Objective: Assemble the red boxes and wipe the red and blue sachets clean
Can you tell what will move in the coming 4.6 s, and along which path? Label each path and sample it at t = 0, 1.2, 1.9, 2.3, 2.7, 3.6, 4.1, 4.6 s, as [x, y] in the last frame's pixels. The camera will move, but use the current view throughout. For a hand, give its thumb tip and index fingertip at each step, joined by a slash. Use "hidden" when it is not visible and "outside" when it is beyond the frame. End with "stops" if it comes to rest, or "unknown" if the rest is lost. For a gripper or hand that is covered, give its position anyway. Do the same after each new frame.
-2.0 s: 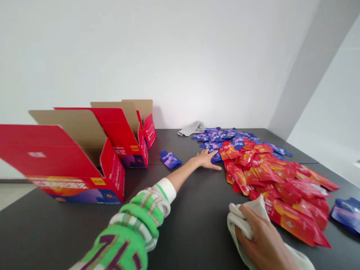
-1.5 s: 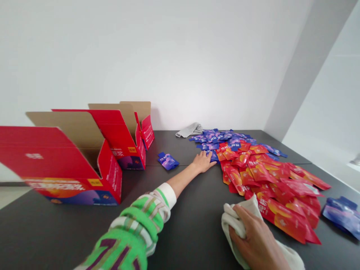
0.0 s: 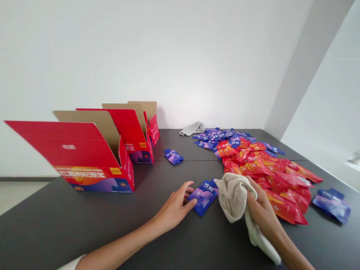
white wiping cloth: [237, 201] [214, 215] [214, 222] [213, 215] [223, 203] [226, 199] [226, 201] [225, 202]
blue sachet: [204, 197] [209, 192] [209, 196] [208, 192] [204, 197] [168, 153] [171, 151] [164, 154]
blue sachet: [174, 157] [174, 157] [174, 157] [174, 157] [174, 157] [174, 157] [184, 151] [175, 155]
left hand: [196, 202]/[196, 185] [202, 206]/[206, 203] [201, 207]/[203, 202] [201, 208]/[202, 202] [201, 210]/[202, 202] [180, 157]/[186, 159] [189, 159]/[186, 150] [174, 165]/[177, 156]
right hand: [240, 190]/[234, 180] [205, 205]/[200, 193] [209, 205]/[205, 197] [211, 201]/[208, 193] [214, 199]/[209, 192] [225, 188]/[224, 182] [224, 189]/[222, 186] [224, 190]/[221, 185]

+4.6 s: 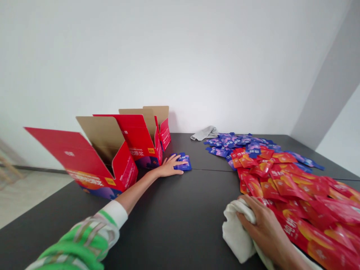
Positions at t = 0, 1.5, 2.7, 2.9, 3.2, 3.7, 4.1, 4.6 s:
white wiping cloth: [242, 231] [251, 232] [247, 238] [232, 261] [230, 260] [247, 236] [259, 230] [257, 227]
blue sachet: hidden [221, 237] [220, 232] [222, 226] [223, 227] [222, 231] [218, 217] [191, 165]
left hand: [183, 174]/[186, 163] [209, 250]/[218, 213] [209, 239]/[208, 238] [208, 238]/[209, 238] [208, 239]/[209, 239] [209, 240]/[209, 237] [199, 210]/[199, 216] [187, 152]/[192, 153]
right hand: [241, 214]/[237, 206] [247, 201]/[246, 200] [235, 227]/[229, 215] [230, 232]/[222, 218] [228, 234]/[221, 220] [235, 226]/[231, 213] [252, 208]/[253, 203] [255, 208]/[254, 202]

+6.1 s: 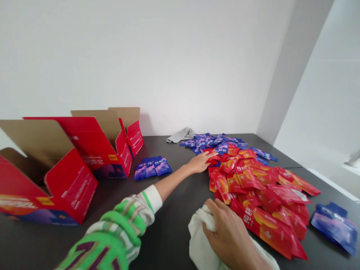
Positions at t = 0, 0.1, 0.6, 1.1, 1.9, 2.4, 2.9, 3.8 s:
white wiping cloth: [207, 240] [208, 241] [217, 236] [204, 252] [196, 233] [185, 247] [173, 264] [188, 263]
red sachet: [211, 155] [209, 157] [150, 257] outside outside outside [159, 262] outside
left hand: [212, 164]/[218, 153] [207, 166]/[216, 155] [151, 259]/[173, 251] outside/[164, 224] outside/[169, 256] unknown
right hand: [210, 224]/[206, 215] [211, 220]/[208, 213] [215, 212]/[215, 209] [202, 227]/[199, 221] [192, 235]/[189, 217] unknown

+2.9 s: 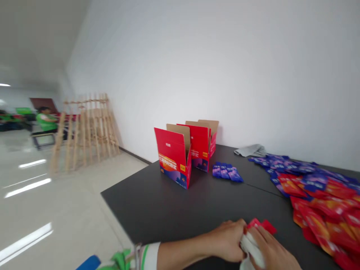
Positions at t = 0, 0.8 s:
white wiping cloth: [250, 251] [274, 258]
red sachet: [258, 231] [259, 242]
left hand: [251, 258]/[250, 237] [255, 250]/[256, 237]
right hand: [265, 248]/[252, 228] [263, 237]/[260, 225]

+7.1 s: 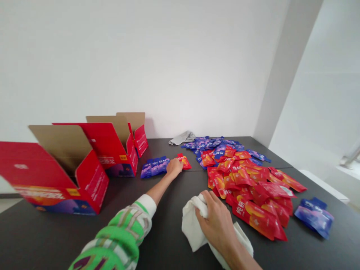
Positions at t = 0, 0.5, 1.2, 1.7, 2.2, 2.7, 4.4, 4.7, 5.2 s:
white wiping cloth: [197, 224] [196, 224] [207, 216] [205, 221] [202, 225] [195, 229] [209, 217] [210, 219] [207, 223]
red sachet: [183, 162] [176, 165] stops
red sachet: [208, 158] [208, 158] [200, 159] [177, 234] [179, 231] [176, 234] hidden [173, 161] [173, 161]
left hand: [182, 162]/[180, 165] [200, 162]/[198, 152] [197, 163]/[202, 159] [179, 260]/[183, 229] [179, 247]/[181, 217] [179, 246]/[182, 223] unknown
right hand: [201, 208]/[200, 204] [202, 214]/[199, 205] [209, 201]/[209, 196] [204, 201]/[207, 199] [190, 218]/[189, 209] [183, 223]/[185, 212] [209, 201]/[209, 197] [209, 202]/[209, 196] [209, 209]/[207, 199]

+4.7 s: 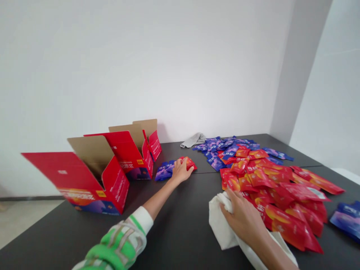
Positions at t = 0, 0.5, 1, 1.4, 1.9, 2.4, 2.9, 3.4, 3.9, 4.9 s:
white wiping cloth: [226, 222] [223, 227] [219, 227] [218, 228] [249, 219] [214, 232] [207, 252] [221, 230] [213, 242] [230, 225]
blue sachet: [215, 161] [215, 161] [220, 160] [223, 158] [203, 202] [197, 228] [196, 231] [200, 238] [195, 237] [169, 166]
left hand: [194, 169]/[189, 162] [199, 171]/[197, 161] unknown
right hand: [224, 204]/[224, 198] [225, 211]/[222, 201] [224, 224]/[218, 207] [223, 220]/[219, 208] [239, 194]/[243, 193] [206, 215]/[209, 211] [204, 227]/[201, 218] [212, 226]/[207, 216] [214, 228]/[208, 217] [229, 209]/[225, 198]

